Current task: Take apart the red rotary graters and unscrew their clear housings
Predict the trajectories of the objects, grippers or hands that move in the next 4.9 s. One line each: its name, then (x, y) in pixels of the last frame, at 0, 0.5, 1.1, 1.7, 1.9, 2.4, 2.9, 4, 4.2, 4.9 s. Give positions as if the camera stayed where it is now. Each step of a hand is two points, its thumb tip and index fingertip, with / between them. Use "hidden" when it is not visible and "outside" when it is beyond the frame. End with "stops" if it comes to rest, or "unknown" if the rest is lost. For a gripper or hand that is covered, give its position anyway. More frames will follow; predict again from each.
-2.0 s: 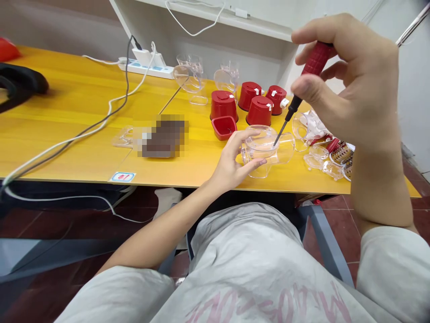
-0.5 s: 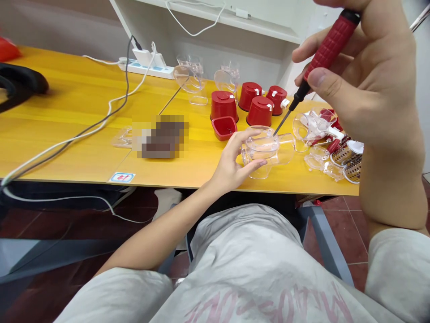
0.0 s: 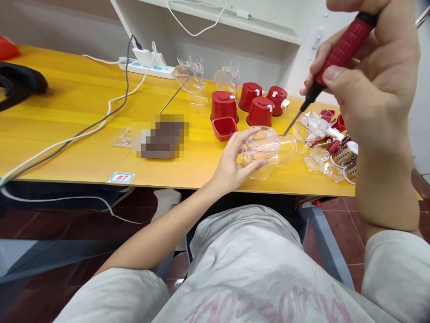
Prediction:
red and black screwdriver: (328, 70) (299, 133) (249, 99) (271, 46) (292, 63) (284, 83) (266, 89) (252, 93) (259, 88) (261, 85)
right hand: (330, 75)/outside (280, 142)/(274, 144) (248, 116)/(247, 114) (261, 22)/(248, 2) (281, 21)/(297, 18) (265, 84)/(286, 61) (250, 98)/(248, 76) (249, 97)/(226, 37) (247, 88)/(230, 61) (253, 78)/(236, 57)

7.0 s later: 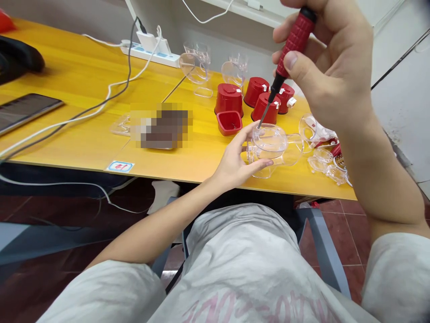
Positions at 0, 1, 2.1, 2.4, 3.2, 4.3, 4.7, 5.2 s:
red and black screwdriver: (285, 65) (275, 69) (275, 69) (276, 69) (277, 69) (275, 68) (274, 68) (284, 70)
right hand: (288, 68)/(278, 4) (260, 66)/(255, 43) (258, 42)/(252, 16) (263, 28)/(258, 41) (262, 52)/(257, 23) (278, 73)/(270, 21) (250, 76)/(270, 67) (275, 54)/(268, 34)

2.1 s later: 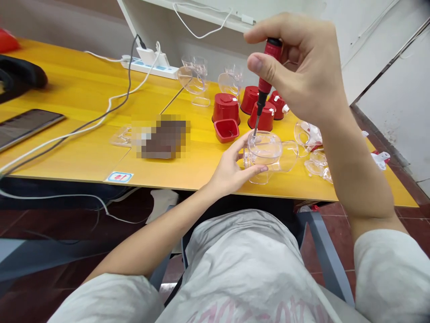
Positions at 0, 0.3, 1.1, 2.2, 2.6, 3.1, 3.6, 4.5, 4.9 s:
red and black screwdriver: (265, 83) (266, 83) (268, 82) (266, 81) (265, 81) (274, 84) (269, 80) (345, 102) (351, 130)
left hand: (269, 172)/(257, 130) (269, 171)/(259, 130) (269, 173)/(250, 132) (270, 173)/(252, 136) (270, 172)/(253, 136) (270, 172)/(252, 135) (270, 173)/(251, 133) (271, 177)/(263, 119) (278, 178)/(268, 122)
right hand: (249, 60)/(242, 38) (252, 50)/(248, 60) (253, 68)/(247, 43) (269, 86)/(259, 42) (243, 89)/(261, 81) (264, 70)/(258, 53) (271, 69)/(256, 36) (366, 85)/(378, 59) (389, 120)/(396, 102)

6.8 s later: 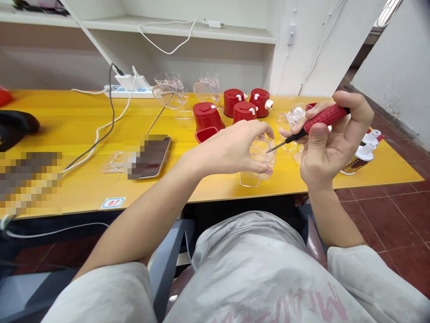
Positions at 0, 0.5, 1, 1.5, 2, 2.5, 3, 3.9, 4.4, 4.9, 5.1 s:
red and black screwdriver: (309, 127) (309, 124) (319, 99) (268, 95) (248, 98) (257, 99) (298, 90) (287, 99) (301, 91) (307, 73) (310, 63)
left hand: (268, 170)/(271, 141) (259, 168)/(265, 136) (254, 164)/(261, 140) (253, 165)/(260, 148) (254, 164)/(258, 149) (255, 164)/(261, 146) (252, 164)/(261, 141) (249, 163)/(261, 147) (249, 166)/(259, 150) (252, 161)/(262, 135) (258, 135)/(255, 129)
right hand: (314, 126)/(335, 101) (317, 130)/(333, 96) (308, 79)/(328, 24) (255, 96)/(259, 39) (240, 112)/(219, 68) (246, 121)/(227, 40) (292, 99)/(297, 15) (288, 130)/(287, 42) (306, 135)/(318, 1) unknown

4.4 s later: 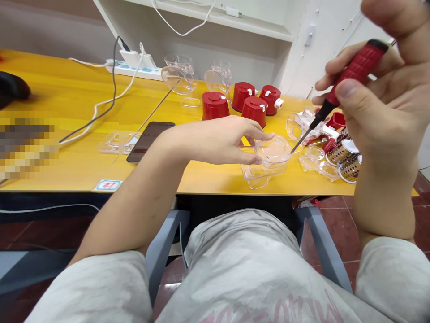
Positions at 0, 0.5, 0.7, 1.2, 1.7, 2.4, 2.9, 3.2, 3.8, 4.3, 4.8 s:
red and black screwdriver: (338, 92) (348, 74) (353, 66) (339, 60) (343, 66) (314, 91) (300, 86) (296, 87) (307, 88) stops
left hand: (261, 163)/(270, 148) (266, 159)/(276, 133) (277, 133)/(272, 126) (271, 131)/(263, 127) (235, 125)/(232, 129) (273, 167)/(271, 136) (272, 167)/(272, 135) (273, 168)/(273, 135) (271, 168)/(276, 137) (270, 167)/(277, 144) (269, 167)/(277, 144)

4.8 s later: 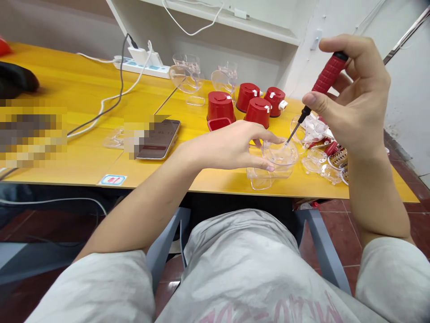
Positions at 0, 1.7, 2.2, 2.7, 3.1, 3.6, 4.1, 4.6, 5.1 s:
red and black screwdriver: (317, 92) hidden hidden (400, 132) (391, 136) (392, 131) (354, 133) (341, 124) (343, 111)
left hand: (274, 167)/(282, 146) (276, 141)/(275, 143) (273, 142)/(276, 141) (230, 117)/(233, 112) (236, 118)/(238, 121) (290, 171)/(292, 142) (283, 171)/(294, 145) (290, 169)/(297, 140) (290, 140)/(294, 138)

